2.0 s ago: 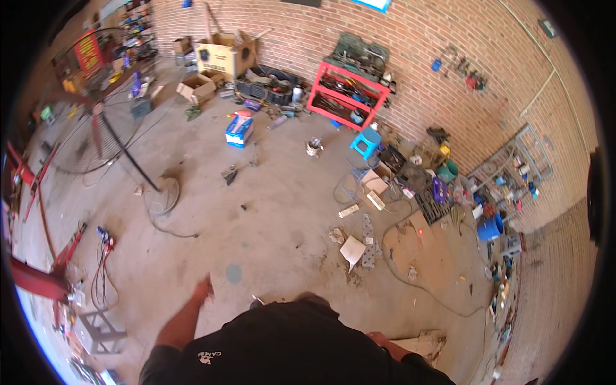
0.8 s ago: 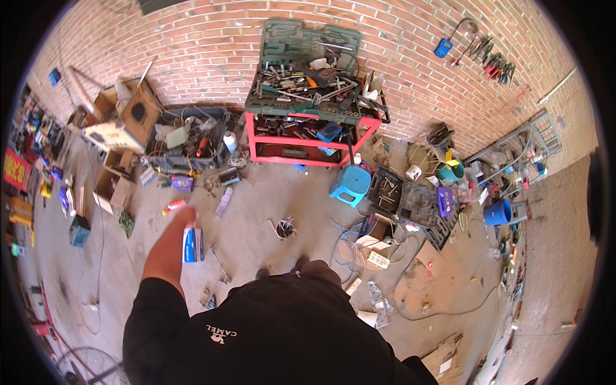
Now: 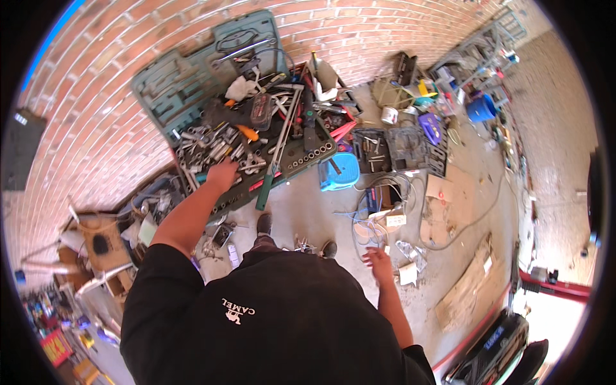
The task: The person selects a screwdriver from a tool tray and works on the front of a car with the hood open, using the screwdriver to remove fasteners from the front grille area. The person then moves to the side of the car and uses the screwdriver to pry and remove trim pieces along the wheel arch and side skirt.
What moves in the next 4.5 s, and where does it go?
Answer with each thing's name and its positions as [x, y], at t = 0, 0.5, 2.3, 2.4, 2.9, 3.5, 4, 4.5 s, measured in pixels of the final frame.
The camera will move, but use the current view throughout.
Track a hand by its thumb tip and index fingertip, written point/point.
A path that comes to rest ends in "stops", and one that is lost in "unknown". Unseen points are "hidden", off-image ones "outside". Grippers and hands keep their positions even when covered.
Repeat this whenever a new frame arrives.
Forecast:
green-handled socket screwdriver: [205, 178] [225, 159] [400, 326] [402, 345] [419, 364] [434, 371] [455, 376] [471, 372]
left hand: [236, 175]/[234, 170] [234, 171]/[234, 172] [391, 307]/[402, 303] [396, 329]/[404, 328] [417, 354]/[419, 351] [455, 384]/outside [475, 364]/[473, 364] [494, 342]/[493, 339]
right hand: [370, 251]/[367, 248] [279, 205]/[283, 190] [392, 333]/[395, 325] [396, 352]/[398, 343] [416, 368]/[415, 362] [433, 374]/[430, 371] [454, 377]/[452, 375] [470, 374]/[469, 371]

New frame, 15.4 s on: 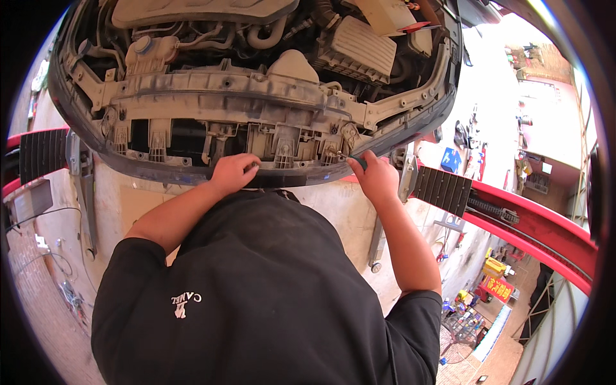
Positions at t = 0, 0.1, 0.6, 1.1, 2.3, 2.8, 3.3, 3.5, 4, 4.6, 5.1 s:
green-handled socket screwdriver: [350, 160] [351, 160] [359, 166] [376, 180] [315, 151] [317, 158] [300, 153] [300, 155] [311, 151] [304, 152] [306, 149]
left hand: [258, 169]/[259, 164] [274, 170]/[277, 163] [327, 159]/[328, 153] [322, 159]/[324, 156] outside/[120, 364] [97, 364]/[90, 334] [66, 335]/[66, 352] [66, 336]/[63, 352] [78, 336]/[77, 341] [142, 179]/[145, 182] [144, 172]/[147, 176]
right hand: [353, 166]/[361, 158] [351, 166]/[360, 157] [362, 176]/[368, 169] [388, 185]/[392, 185] [318, 146]/[326, 149] [330, 150]/[329, 159] [302, 159]/[311, 150] [296, 159]/[307, 149] [303, 155]/[315, 149] stops

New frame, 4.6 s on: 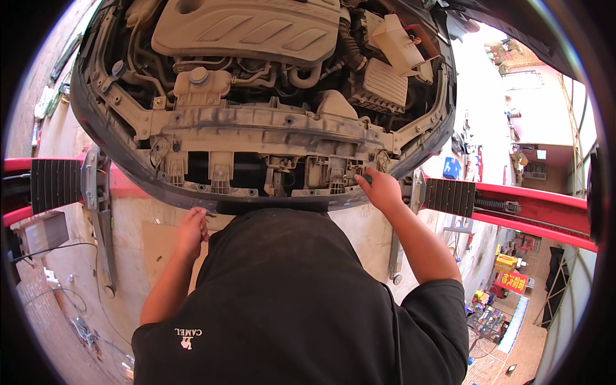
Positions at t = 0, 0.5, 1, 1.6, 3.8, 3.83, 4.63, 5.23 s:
left hand: [203, 210]/[206, 213] [207, 203]/[210, 207] [209, 202]/[212, 205] [210, 200]/[213, 203] [214, 199]/[216, 202] [214, 199]/[216, 202] [278, 187]/[280, 186] [330, 184]/[331, 177]

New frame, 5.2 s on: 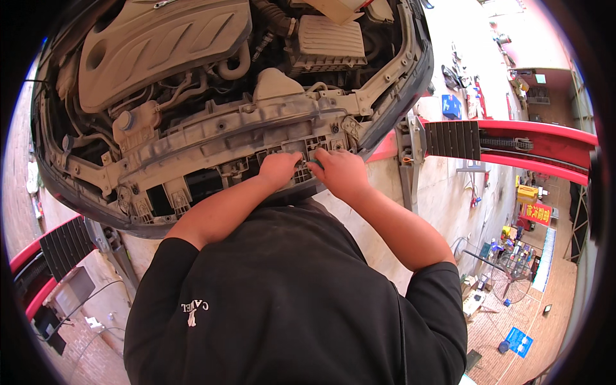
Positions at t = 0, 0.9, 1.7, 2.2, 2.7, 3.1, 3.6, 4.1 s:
green-handled socket screwdriver: [312, 161] [317, 160] [341, 167] [205, 187] [179, 196] [176, 190] [176, 204] [168, 218]
small metal bolt: hidden hidden [264, 182] [186, 256] [181, 273] hidden hidden hidden
left hand: [296, 170]/[296, 161] [296, 168]/[295, 161] [264, 189]/[264, 181] [184, 261]/[190, 252] [181, 278]/[182, 269] [177, 268]/[184, 268] [184, 229]/[180, 221] [186, 206]/[175, 196]
right hand: [313, 169]/[318, 157] [321, 168]/[325, 157] [357, 164]/[357, 161] [212, 186]/[217, 176] [177, 197]/[184, 185] [168, 189]/[181, 179] [183, 209]/[178, 199] [171, 218]/[164, 210]

